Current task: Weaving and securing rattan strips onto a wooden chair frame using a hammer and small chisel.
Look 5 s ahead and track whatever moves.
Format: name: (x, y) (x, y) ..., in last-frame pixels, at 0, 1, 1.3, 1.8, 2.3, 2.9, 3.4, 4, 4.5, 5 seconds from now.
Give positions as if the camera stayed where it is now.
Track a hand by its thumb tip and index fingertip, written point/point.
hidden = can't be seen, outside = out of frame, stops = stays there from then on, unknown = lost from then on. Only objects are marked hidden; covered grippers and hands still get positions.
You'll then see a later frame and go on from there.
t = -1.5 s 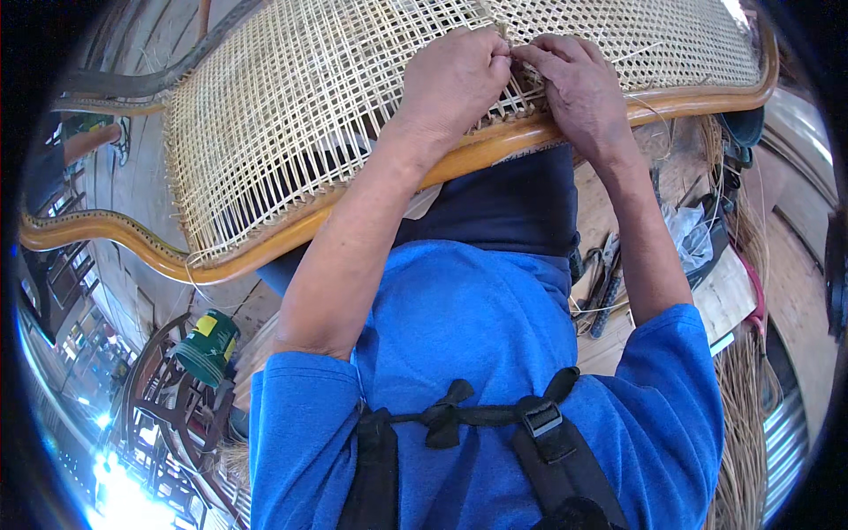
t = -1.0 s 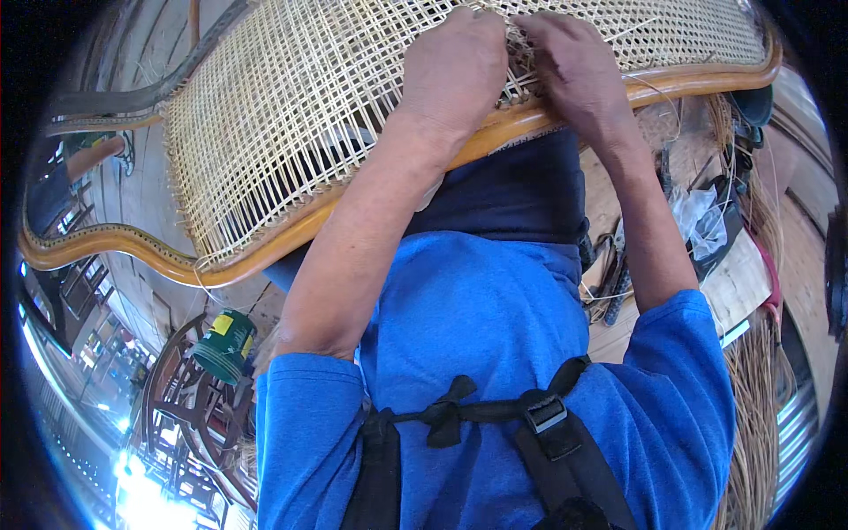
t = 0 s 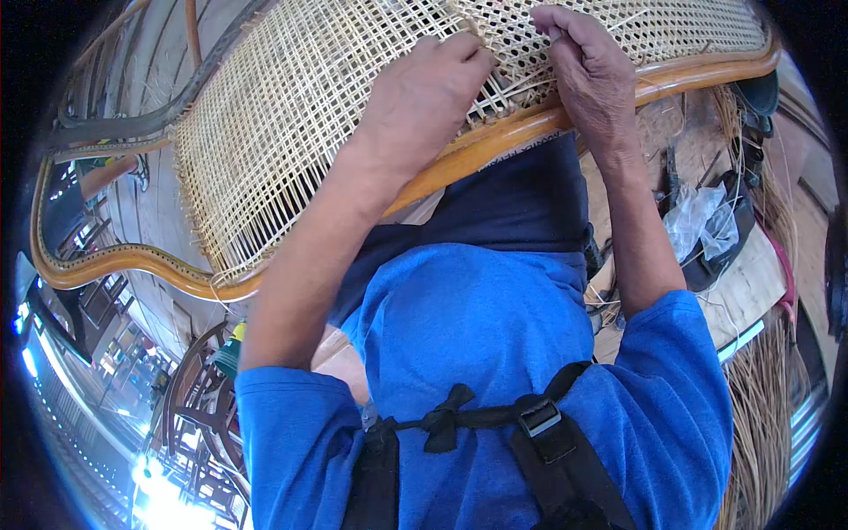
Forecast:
long thin rattan strip: hidden hidden hidden (728, 205) (736, 344) (381, 232) (349, 234) (301, 231) (262, 230) (278, 272)
left hand: (457, 84)/(485, 61) (451, 177)/(451, 154) (437, 171)/(443, 157) (434, 179)/(439, 164) (657, 380)/(694, 313) (302, 309)/(306, 309) (272, 355)/(277, 358) (225, 356)/(229, 357) (256, 257)/(261, 249) (269, 291)/(272, 284)
right hand: (573, 35)/(574, 12) (579, 128)/(573, 116) (584, 152)/(581, 143) (730, 221)/(731, 220) (775, 380)/(781, 338) (627, 66)/(612, 48) (527, 24)/(519, 26) unknown

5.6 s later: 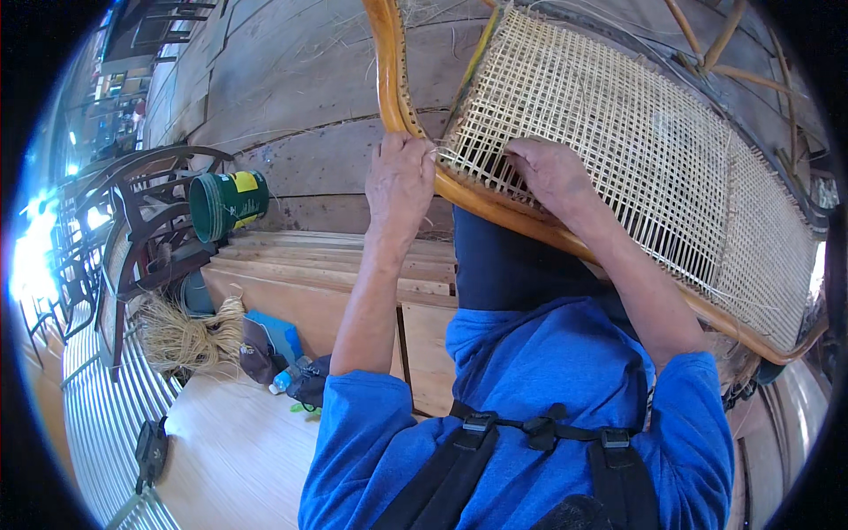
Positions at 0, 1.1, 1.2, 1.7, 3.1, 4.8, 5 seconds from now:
long thin rattan strip: (474, 170) (479, 173) (474, 169) (446, 155) (600, 224) (611, 226) (616, 229)
left hand: (430, 155)/(429, 147) (430, 151)/(427, 149) (431, 153)/(431, 148) (422, 162)/(424, 151) (413, 140)/(415, 128) (426, 127)/(427, 119) (428, 130)/(429, 120)
right hand: (517, 159)/(513, 153) (516, 165)/(515, 160) (497, 159)/(495, 154) (466, 151)/(455, 144) (715, 303)/(718, 297) (760, 339)/(768, 322) (776, 337)/(774, 337)

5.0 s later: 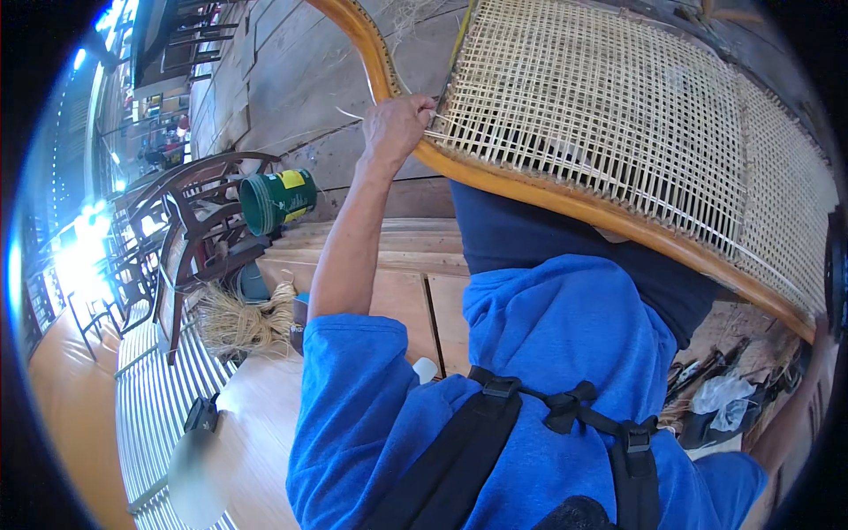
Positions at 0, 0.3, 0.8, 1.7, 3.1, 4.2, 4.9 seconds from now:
long thin rattan strip: (623, 188) (602, 182) (599, 179) (624, 186) (662, 207) (636, 191) (631, 188)
left hand: (417, 118)/(418, 110) (410, 120)/(409, 111) (390, 118)/(380, 121) (420, 123)/(417, 124) (407, 128)/(396, 126) (412, 121)/(405, 121) (405, 122)/(402, 120)
right hand: (818, 307)/(816, 308) (782, 237)/(784, 218) (738, 246)/(742, 244) (798, 283)/(801, 293) (800, 294)/(803, 308) (759, 256)/(761, 254) (774, 243)/(776, 237)

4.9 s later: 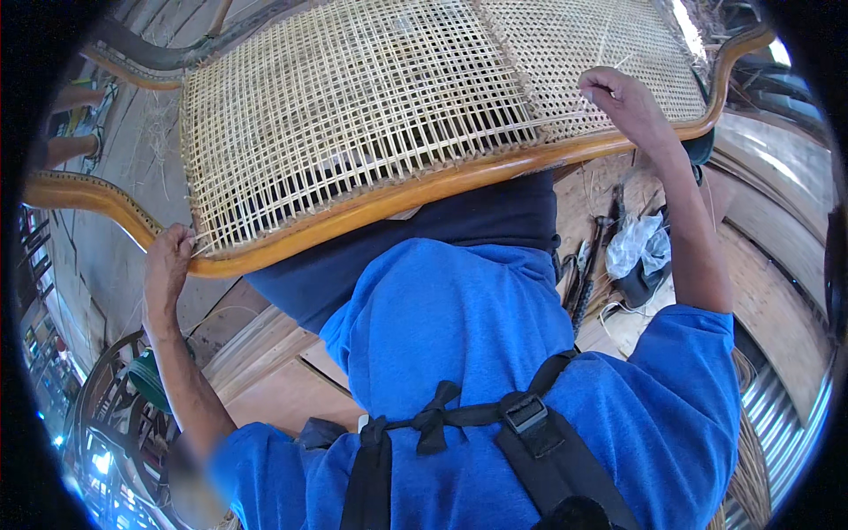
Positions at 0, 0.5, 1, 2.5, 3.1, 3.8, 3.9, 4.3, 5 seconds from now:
long thin rattan strip: (391, 159) (383, 159) (371, 165) (386, 160) (370, 157) (378, 163) (359, 171) (360, 200) (373, 177)
left hand: (186, 240)/(185, 240) (186, 239)/(183, 237) (190, 241)/(185, 247) (145, 245)/(138, 225) (215, 276)/(206, 251) (191, 257)/(188, 248) (143, 308)/(136, 296) (89, 393)/(87, 394) (120, 298)/(115, 285)
right hand: (586, 94)/(585, 88) (558, 100)/(564, 101) (579, 82)/(582, 88) (626, 80)/(624, 68) (579, 123)/(576, 115) (619, 122)/(623, 122) (620, 122)/(626, 126) (610, 139)/(619, 149) (589, 102)/(595, 96)

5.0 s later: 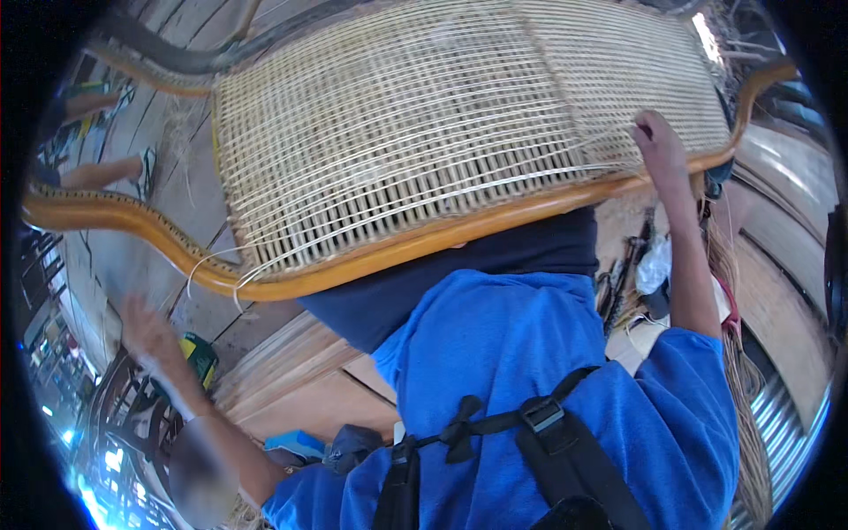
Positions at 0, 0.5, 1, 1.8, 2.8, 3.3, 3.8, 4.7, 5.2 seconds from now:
long thin rattan strip: (431, 199) (424, 198) (424, 188) (427, 181) (435, 181) (468, 167) (483, 169) (461, 180) (450, 185)
small white-tipped stick: hidden hidden hidden hidden hidden hidden (675, 190) (645, 162) (620, 149)
left hand: (148, 318)/(141, 303) (523, 157)/(518, 138) (235, 250)/(224, 236) (235, 232)/(218, 247) (180, 266)/(178, 282) (577, 138)/(568, 126) (592, 133)/(583, 134) (606, 126)/(595, 131) (612, 134)/(603, 140)
right hand: (631, 131)/(636, 125) (634, 103)/(627, 90) (619, 126)/(614, 116) (619, 119)/(624, 120) (600, 127)/(600, 120) (595, 132)/(587, 120) (675, 188)/(678, 185) (652, 181)/(645, 176) (628, 162)/(622, 164)

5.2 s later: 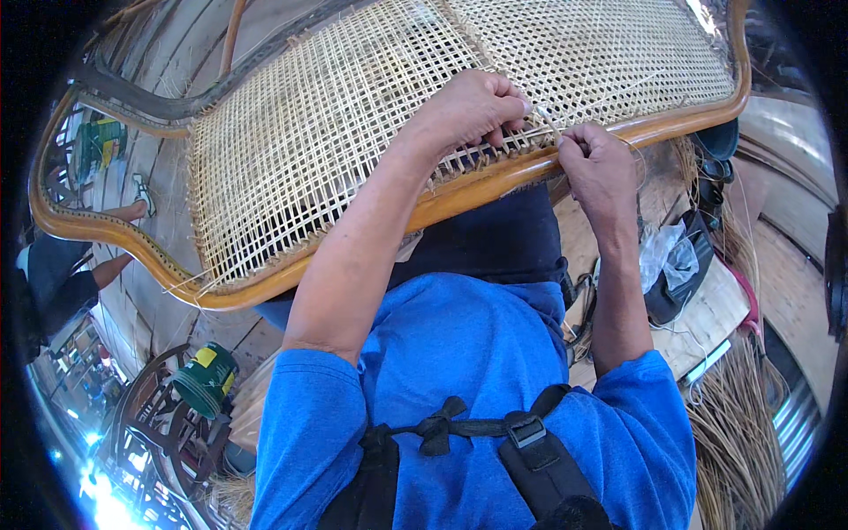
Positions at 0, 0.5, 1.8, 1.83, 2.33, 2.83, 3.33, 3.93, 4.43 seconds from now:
long thin rattan strip: (338, 201) (344, 201) (344, 185) (347, 186) (359, 159) (337, 180) (341, 190) (340, 188) hidden
small white-tipped stick: (553, 126) (550, 130) (658, 154) (658, 153) (663, 150) (669, 147) (578, 92) (603, 67) (655, 143)
left hand: (530, 111)/(525, 120) (522, 108)/(517, 120) (508, 97)/(506, 101) (508, 97)/(505, 102) (508, 88)/(502, 88) (518, 87)/(507, 94) (527, 90)/(525, 99) (530, 93)/(523, 100) (508, 88)/(497, 99)
right hand: (563, 140)/(563, 143) (562, 132)/(561, 134) (660, 167)/(655, 162) (659, 166)/(655, 161) (641, 112)/(640, 107) (675, 159)/(676, 158) (604, 97)/(601, 86) (628, 81)/(628, 70) (660, 152)/(671, 141)

